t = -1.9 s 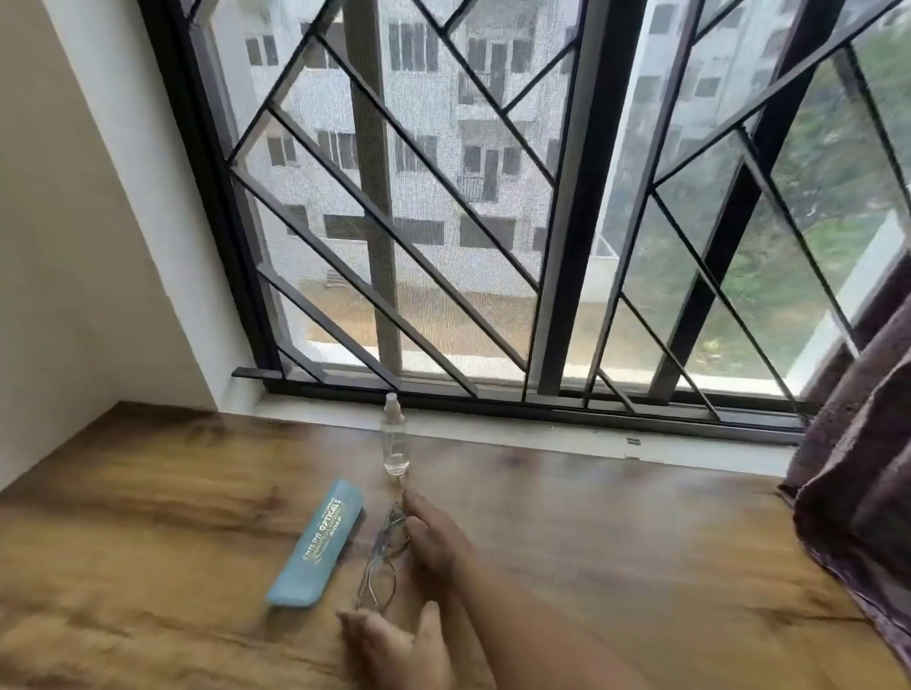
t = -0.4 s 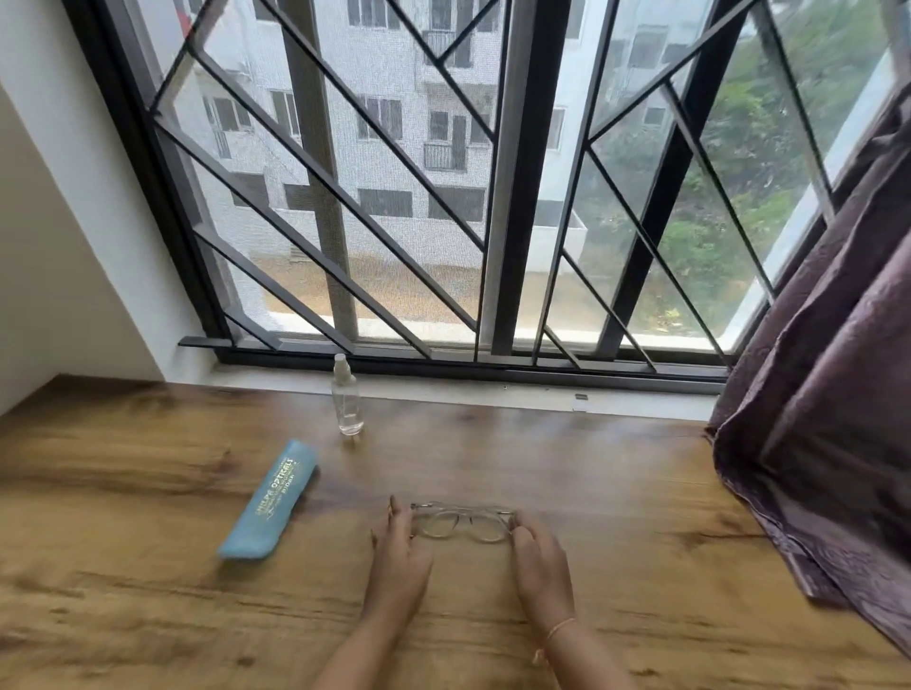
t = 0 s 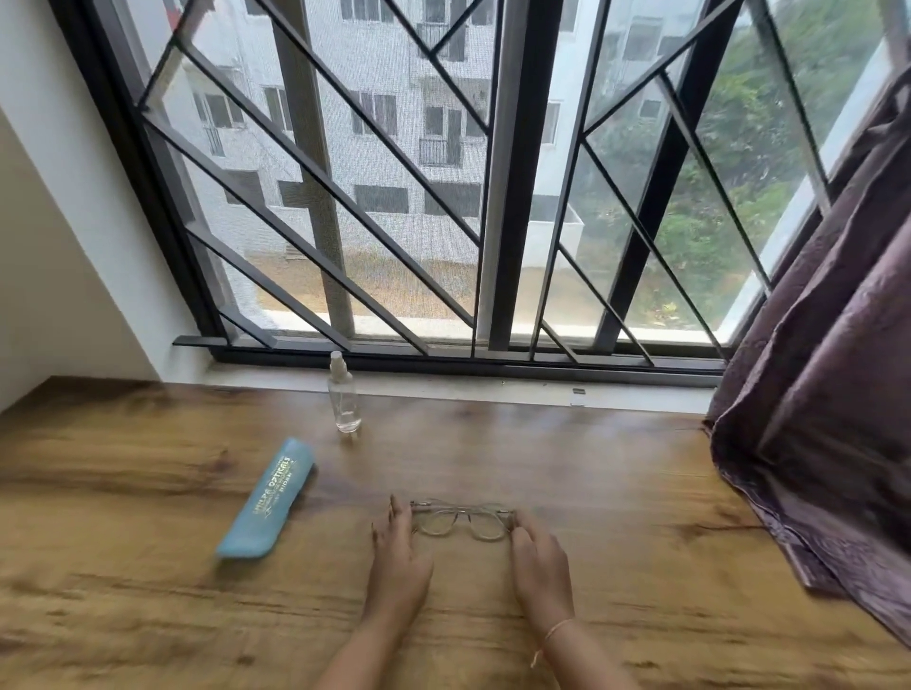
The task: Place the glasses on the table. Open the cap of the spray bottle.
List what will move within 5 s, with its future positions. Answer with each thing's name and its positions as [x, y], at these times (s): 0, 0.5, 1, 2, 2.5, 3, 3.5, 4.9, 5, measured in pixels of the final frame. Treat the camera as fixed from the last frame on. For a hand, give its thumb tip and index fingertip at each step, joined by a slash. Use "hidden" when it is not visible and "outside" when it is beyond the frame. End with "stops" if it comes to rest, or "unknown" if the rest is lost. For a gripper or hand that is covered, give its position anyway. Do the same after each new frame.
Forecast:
clear-framed eyeglasses: [463, 522] [460, 522] [462, 522] [444, 521] stops
small clear spray bottle: [344, 397] [344, 397] [344, 397] [344, 397] [344, 389] [356, 393] [441, 421] [580, 503] [579, 502]
left hand: [418, 556]/[398, 492] [420, 564]/[388, 491] [425, 567]/[393, 492] [353, 447]/[334, 428] [350, 374]/[321, 355] [361, 374]/[350, 366] [449, 392]/[444, 385] [598, 482]/[598, 476] [599, 480]/[599, 475]
right hand: [516, 523]/[503, 508] [517, 527]/[509, 508] [523, 530]/[513, 510] [422, 444]/[432, 429] [336, 419]/[348, 411] [351, 423]/[356, 422] [432, 450]/[445, 449] [559, 540]/[577, 542] [559, 539]/[579, 543]

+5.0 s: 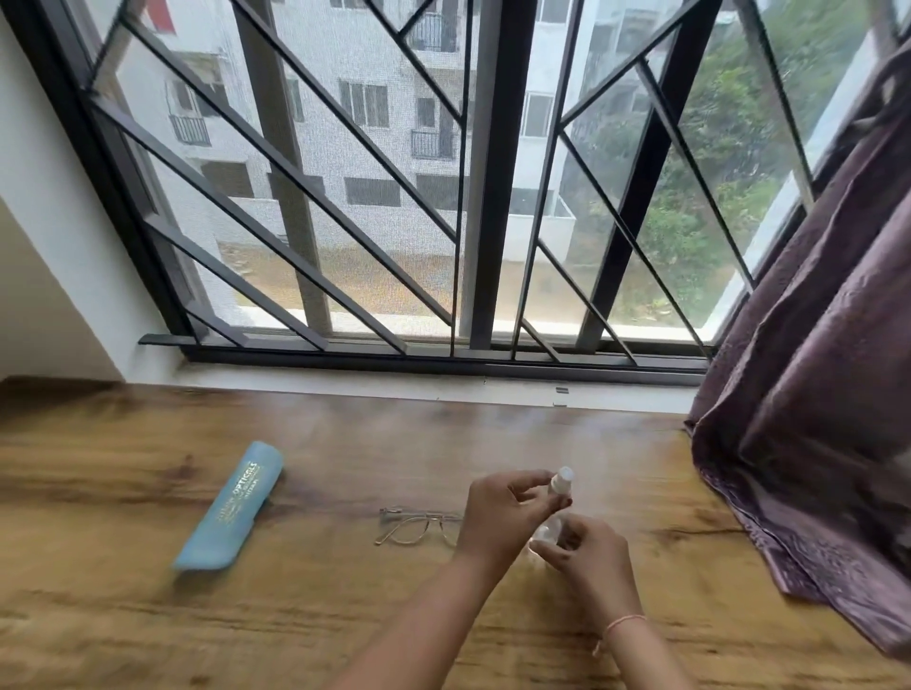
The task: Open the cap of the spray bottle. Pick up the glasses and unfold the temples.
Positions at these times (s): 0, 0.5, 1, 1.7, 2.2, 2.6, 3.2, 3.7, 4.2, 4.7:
clear-framed eyeglasses: [424, 528] [424, 528] [424, 528] [430, 528] [421, 511] [427, 482] [461, 487] [427, 495] [425, 522] [445, 528]
left hand: [571, 488]/[571, 483] [407, 453]/[405, 440] [366, 523]/[375, 501] [375, 522]/[382, 503] [368, 509]/[368, 489] [395, 504]/[389, 488] [426, 519]/[422, 493] [390, 495]/[392, 483] [392, 497]/[396, 494] [424, 522]/[430, 501]
right hand: [533, 546]/[552, 551] [557, 494]/[620, 451] [492, 539]/[485, 505] [493, 550]/[477, 515] [492, 525]/[471, 502] [433, 541]/[434, 524] [388, 554]/[390, 523] [456, 537]/[472, 499] [482, 535]/[467, 508] [484, 537]/[467, 520]

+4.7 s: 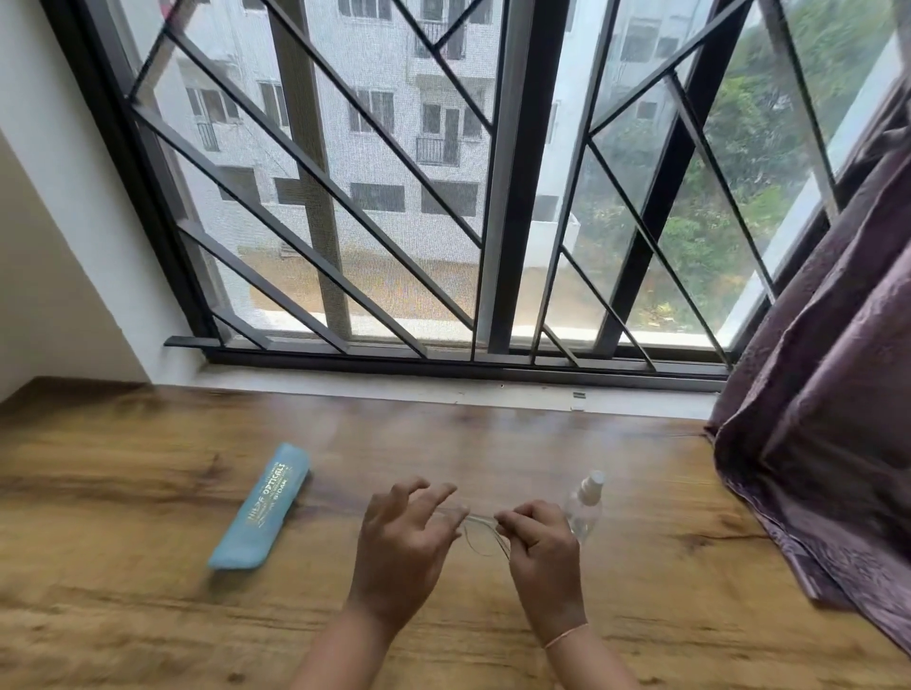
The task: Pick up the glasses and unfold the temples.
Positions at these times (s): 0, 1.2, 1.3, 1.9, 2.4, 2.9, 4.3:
clear-framed eyeglasses: [477, 529] [454, 533] [453, 533] [451, 530] [420, 523] [418, 520] [455, 526]
left hand: [457, 523]/[462, 503] [418, 477]/[418, 470] [396, 473]/[399, 459] [389, 497]/[393, 477] [388, 497]/[399, 480] [384, 498]/[395, 486] [382, 488]/[386, 473]
right hand: [512, 540]/[497, 523] [504, 539]/[489, 528] [505, 540]/[491, 529] [504, 546]/[488, 530] [428, 532]/[431, 530] [445, 503]/[428, 508] [523, 535]/[521, 515]

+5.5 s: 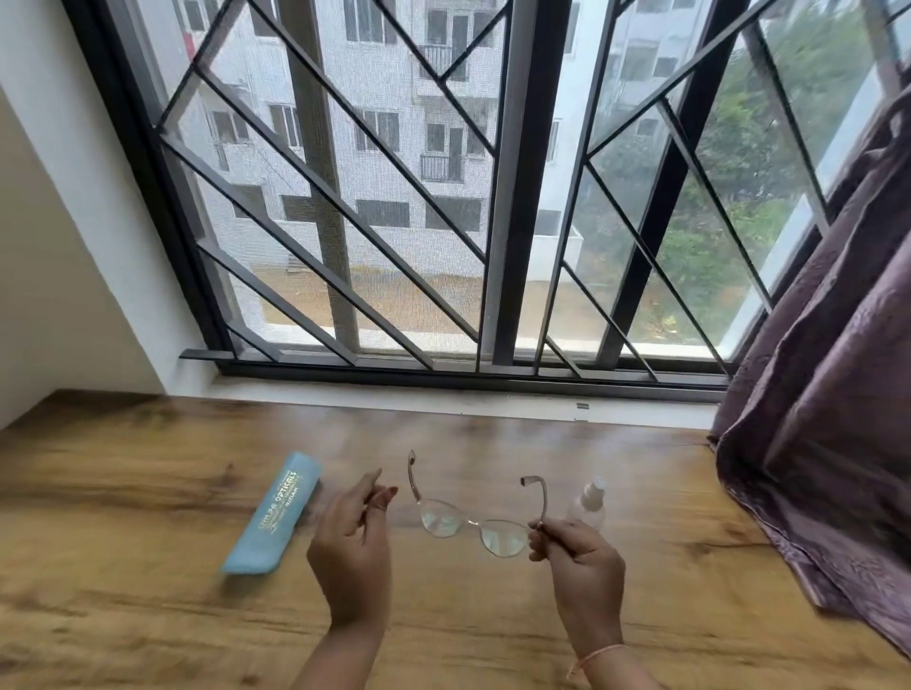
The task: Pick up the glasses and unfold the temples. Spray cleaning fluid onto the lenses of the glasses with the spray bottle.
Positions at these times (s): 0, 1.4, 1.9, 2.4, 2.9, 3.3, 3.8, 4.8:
clear-framed eyeglasses: [474, 524] [455, 486] [459, 498] [456, 476] [458, 475] [461, 470] [463, 469] [466, 445]
small clear spray bottle: [588, 508] [588, 508] [588, 508] [588, 508] [588, 508] [588, 508] [588, 508] [515, 520]
left hand: [389, 496]/[380, 475] [424, 481]/[430, 475] [397, 473]/[401, 474] [394, 477]/[393, 455] [398, 470]/[402, 452] [403, 466]/[404, 451] [404, 467]/[406, 452] [406, 447]/[406, 437]
right hand: [533, 536]/[530, 523] [538, 528]/[515, 481] [519, 502]/[507, 485] [523, 479]/[507, 469] [526, 475]/[510, 465] [553, 479]/[549, 443] [552, 514]/[616, 464] [489, 544]/[509, 444]

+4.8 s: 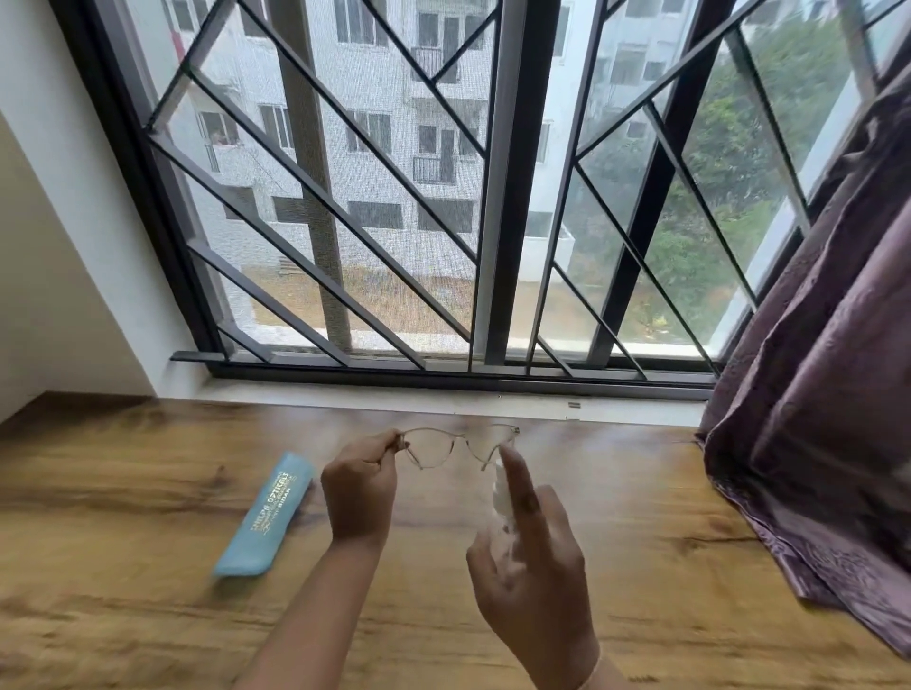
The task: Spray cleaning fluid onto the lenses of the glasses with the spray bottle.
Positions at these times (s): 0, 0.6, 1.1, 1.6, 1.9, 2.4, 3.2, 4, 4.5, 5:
clear-framed eyeglasses: [458, 444] [454, 441] [453, 442] [452, 442] [450, 442] [450, 436] [413, 393] [442, 431] [457, 399] [458, 362]
small clear spray bottle: [504, 512] [568, 505] [559, 522] [575, 510] [573, 514] [573, 529] stops
left hand: [399, 447]/[399, 436] [394, 447]/[396, 434] [392, 448]/[395, 433] [390, 448]/[390, 435] [389, 447]/[387, 433] [384, 442]/[382, 426] [452, 462]/[456, 460] [360, 404]/[347, 361] [379, 381]/[388, 364] [376, 353]/[382, 337]
right hand: [481, 540]/[500, 441] [541, 509]/[585, 423] [531, 531]/[550, 461] [532, 512]/[570, 480] [531, 516]/[572, 488] [543, 501]/[608, 473] [465, 469]/[470, 450] [520, 432]/[513, 434] [532, 409]/[549, 372] [547, 504]/[602, 447]

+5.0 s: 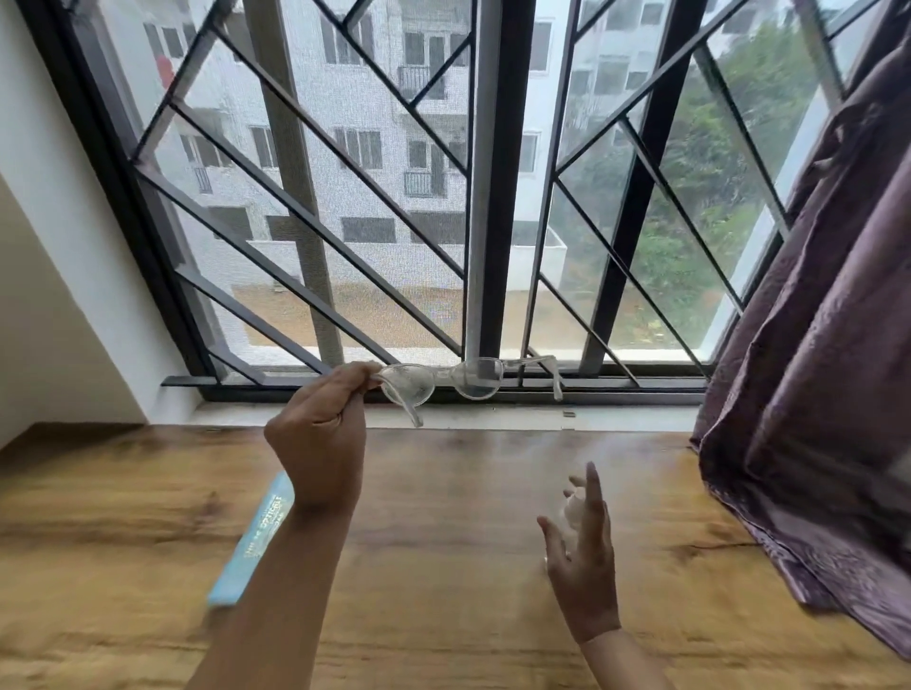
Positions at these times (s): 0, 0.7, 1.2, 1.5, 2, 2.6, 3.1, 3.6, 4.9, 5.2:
clear-framed eyeglasses: [444, 380] [442, 387] [434, 386] [431, 388] [429, 388] [429, 391] [428, 394] [431, 401] [414, 438] [415, 450]
small clear spray bottle: [569, 524] [485, 483] [472, 486] [527, 479] [543, 493] [578, 510] [584, 519] [584, 528] stops
left hand: [362, 374]/[367, 359] [364, 380]/[371, 364] [356, 383]/[362, 365] [356, 383]/[359, 365] [352, 383]/[359, 367] [354, 388]/[359, 370] [352, 386]/[357, 372] [341, 395]/[352, 372] [460, 456]/[463, 449] [463, 491]/[469, 482]
right hand: [542, 518]/[593, 459] [452, 473]/[494, 399] [438, 474]/[466, 418] [499, 456]/[542, 403] [511, 477]/[557, 423] [560, 509]/[579, 485] [564, 521]/[590, 492] [610, 486]/[652, 466] [460, 470]/[461, 455] [471, 472]/[473, 467]

